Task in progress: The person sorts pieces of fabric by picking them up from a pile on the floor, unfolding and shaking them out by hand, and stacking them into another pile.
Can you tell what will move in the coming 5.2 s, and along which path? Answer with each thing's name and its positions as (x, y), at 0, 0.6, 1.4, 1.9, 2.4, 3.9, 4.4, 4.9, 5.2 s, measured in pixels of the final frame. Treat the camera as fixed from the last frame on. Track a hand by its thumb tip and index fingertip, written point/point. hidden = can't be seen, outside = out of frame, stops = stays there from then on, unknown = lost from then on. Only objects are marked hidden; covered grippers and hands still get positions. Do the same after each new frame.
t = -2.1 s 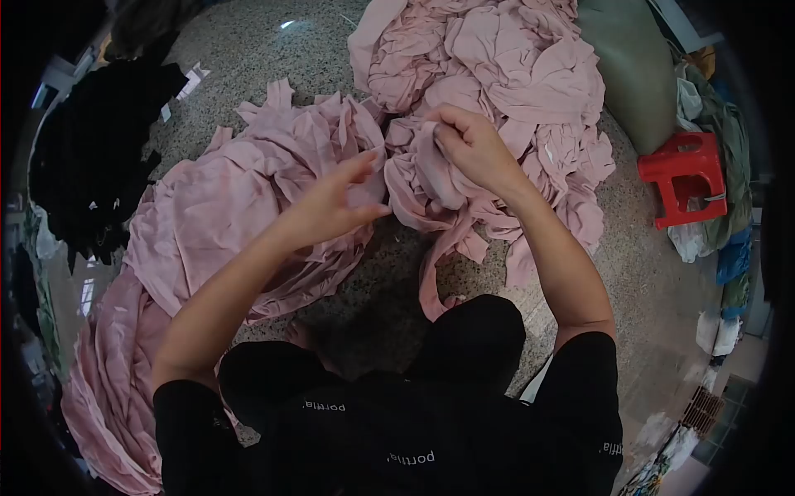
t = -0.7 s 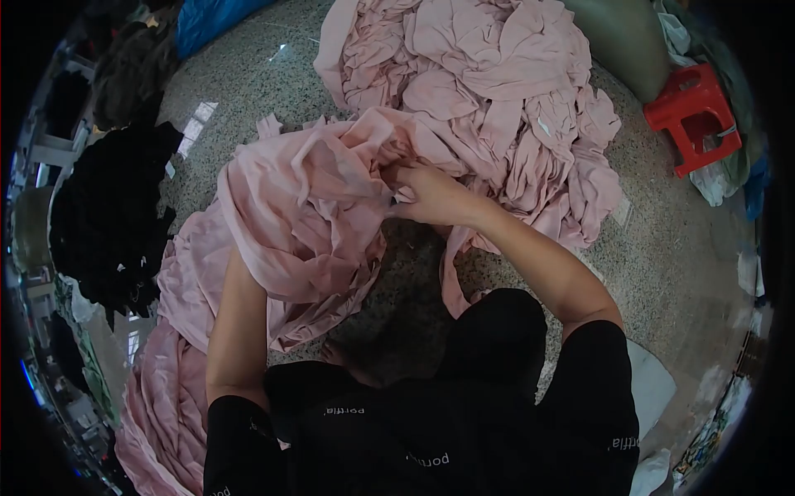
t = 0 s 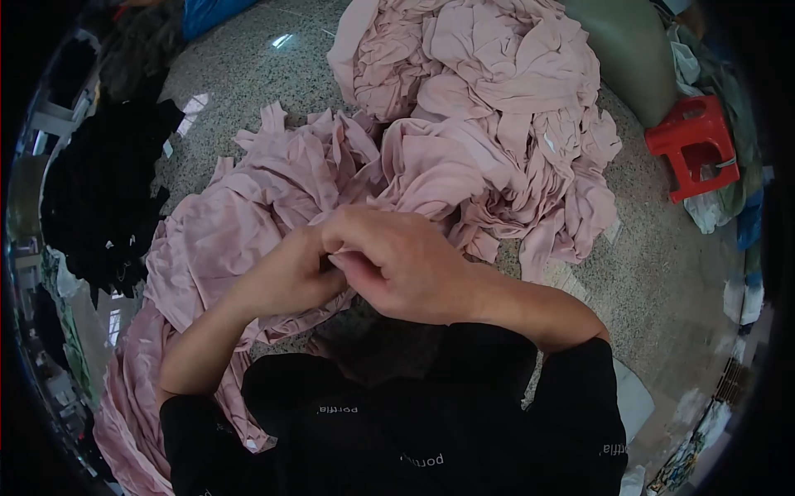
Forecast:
pink knit garment: (416, 186) (153, 262) (76, 266) (128, 324) (126, 322) (241, 238) (267, 254) stops
pink knit garment: hidden hidden hidden hidden hidden hidden hidden (432, 130) (395, 161)
left hand: (341, 262)/(370, 216) (49, 259)/(51, 204) unknown
right hand: (348, 261)/(333, 243) (348, 151)/(338, 119) (349, 145)/(335, 114) (154, 305)/(148, 284) (216, 191)/(196, 178) (285, 195)/(289, 170) (301, 216)/(299, 180) (419, 170)/(420, 143) (420, 179)/(420, 137)

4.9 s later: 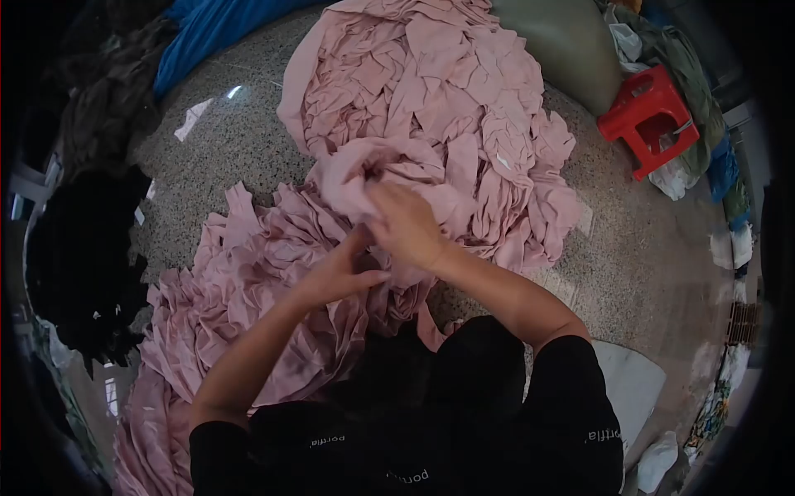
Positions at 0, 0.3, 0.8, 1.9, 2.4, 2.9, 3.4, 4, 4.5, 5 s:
pink knit garment: (379, 180) (335, 216) (327, 173) (344, 288) (378, 242) (371, 262) (168, 210) (252, 315) (251, 306) (251, 306)
pink knit garment: hidden hidden hidden hidden hidden hidden hidden (410, 255) (463, 173) (480, 269)
left hand: (384, 269)/(383, 234) (323, 199)/(338, 188) (241, 193)/(260, 153) (281, 307)/(281, 302) (274, 284)/(278, 279) (331, 332)/(330, 329) unknown
right hand: (373, 220)/(370, 195) (375, 230)/(368, 190) (432, 176)/(425, 163) (375, 248)/(347, 235) (481, 198)/(474, 183) (384, 324)/(385, 312) (264, 103)/(265, 84) (418, 256)/(406, 245) (532, 135)/(521, 108) (555, 285)/(555, 282)

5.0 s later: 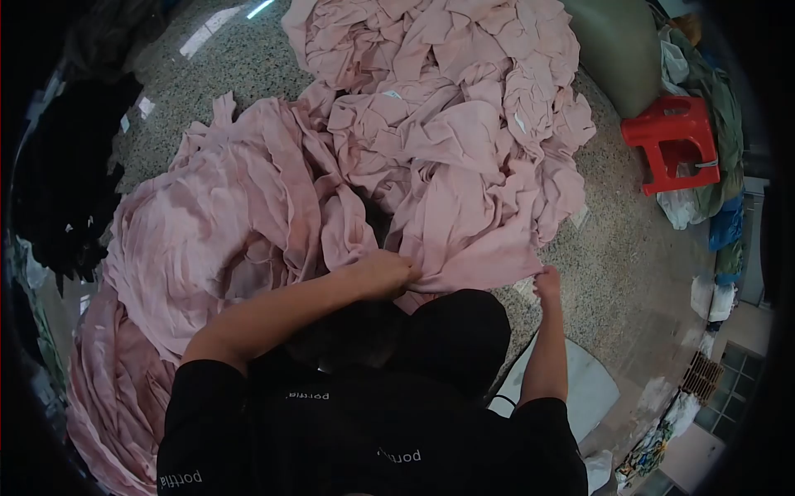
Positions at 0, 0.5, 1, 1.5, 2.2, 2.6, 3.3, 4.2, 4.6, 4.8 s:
pink knit garment: (466, 229) (458, 199) (453, 214) (527, 213) (548, 260) (410, 194) (278, 41) (223, 87) (160, 256) (178, 246)
left hand: (402, 288)/(412, 276) (406, 304)/(414, 293) (399, 318)/(402, 315) (492, 210)/(485, 200) (470, 187)/(481, 194) (389, 276)/(442, 256) unknown
right hand: (539, 269)/(540, 265) (512, 131)/(516, 113) (477, 171)/(497, 155) (590, 253)/(572, 201) (639, 317)/(645, 248) (461, 201)/(437, 139) (487, 79)/(486, 35) outside (299, 286)/(277, 276) (324, 238)/(297, 207)

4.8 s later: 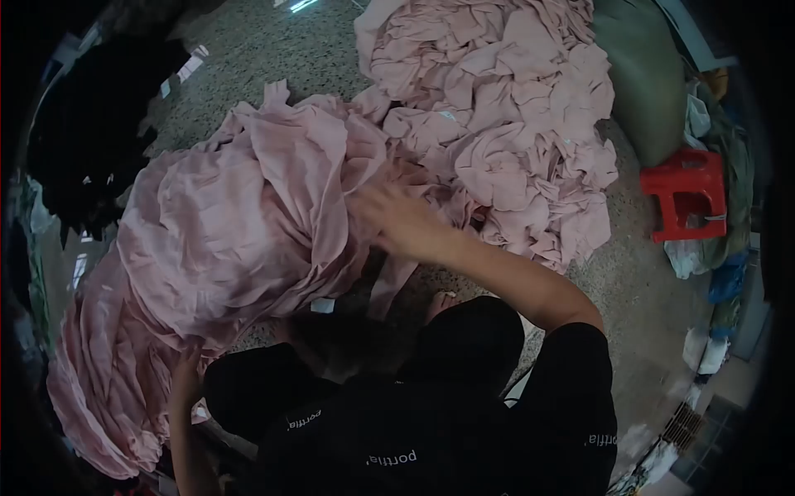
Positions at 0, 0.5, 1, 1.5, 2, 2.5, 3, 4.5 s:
pink knit garment: hidden (415, 151) (369, 162) (463, 181) (430, 70) (243, 225) (243, 215) (243, 215)
pink knit garment: hidden hidden hidden hidden hidden hidden (469, 137) (500, 215)
left hand: (209, 367)/(199, 347) (373, 220)/(375, 174) (345, 184)/(351, 162) (405, 210)/(476, 191) outside (140, 343)/(134, 322) (191, 337)/(175, 303) (426, 288)/(436, 275)
right hand: (376, 239)/(356, 205) (393, 208)/(388, 192) (486, 137)/(479, 128) (421, 234)/(418, 231) (554, 27)/outside (348, 294)/(328, 287) (475, 134)/(471, 121) (574, 213)/(573, 208)

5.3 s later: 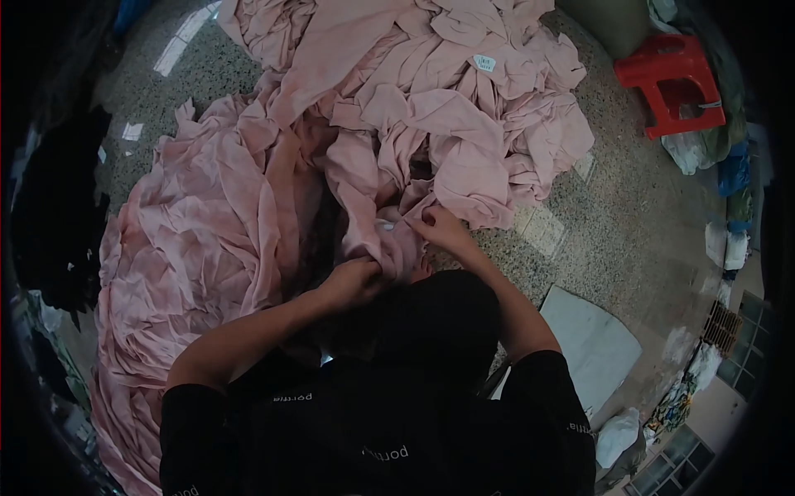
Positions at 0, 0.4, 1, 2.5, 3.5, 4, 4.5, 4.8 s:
pink knit garment: (404, 198) (394, 189) (147, 120) (121, 226) hidden hidden hidden hidden
pink knit garment: hidden hidden hidden outside (149, 258) (160, 217) stops
pink knit garment: hidden hidden hidden hidden hidden (433, 99) (399, 108) (395, 97)
left hand: (383, 283)/(381, 276) (358, 251)/(365, 231) unknown
right hand: (411, 221)/(423, 225) (387, 214)/(384, 210) (178, 16)/(184, 6) (267, 20)/(279, 17) (266, 318)/(257, 315) (407, 71)/(418, 72) (312, 245)/(307, 228) (443, 80)/(431, 86)

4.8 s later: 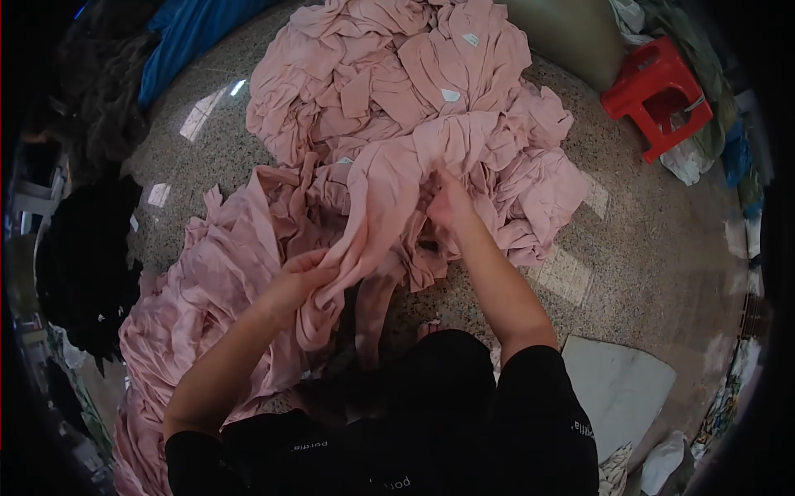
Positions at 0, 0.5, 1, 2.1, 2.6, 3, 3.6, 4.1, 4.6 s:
pink knit garment: (385, 198) (405, 232) (274, 222) (209, 308) (209, 308) (209, 308) (209, 308) (209, 308) hidden
pink knit garment: hidden hidden hidden (431, 120) (377, 165) (383, 194) (338, 265) (122, 242) (183, 369)
left hand: (337, 271)/(349, 257) (355, 340)/(368, 321) (186, 159)/(186, 151) (195, 438)/(177, 412) (301, 237)/(291, 206) (360, 216)/(365, 211) (313, 189)/(318, 180) unknown
right hand: (432, 167)/(423, 174) (419, 205)/(409, 198) (334, 175)/(360, 175) (403, 154)/(411, 131) (335, 252)/(331, 243) (382, 184)/(391, 164) (330, 420)/(297, 416) (125, 260)/(91, 260) (226, 315)/(200, 289)

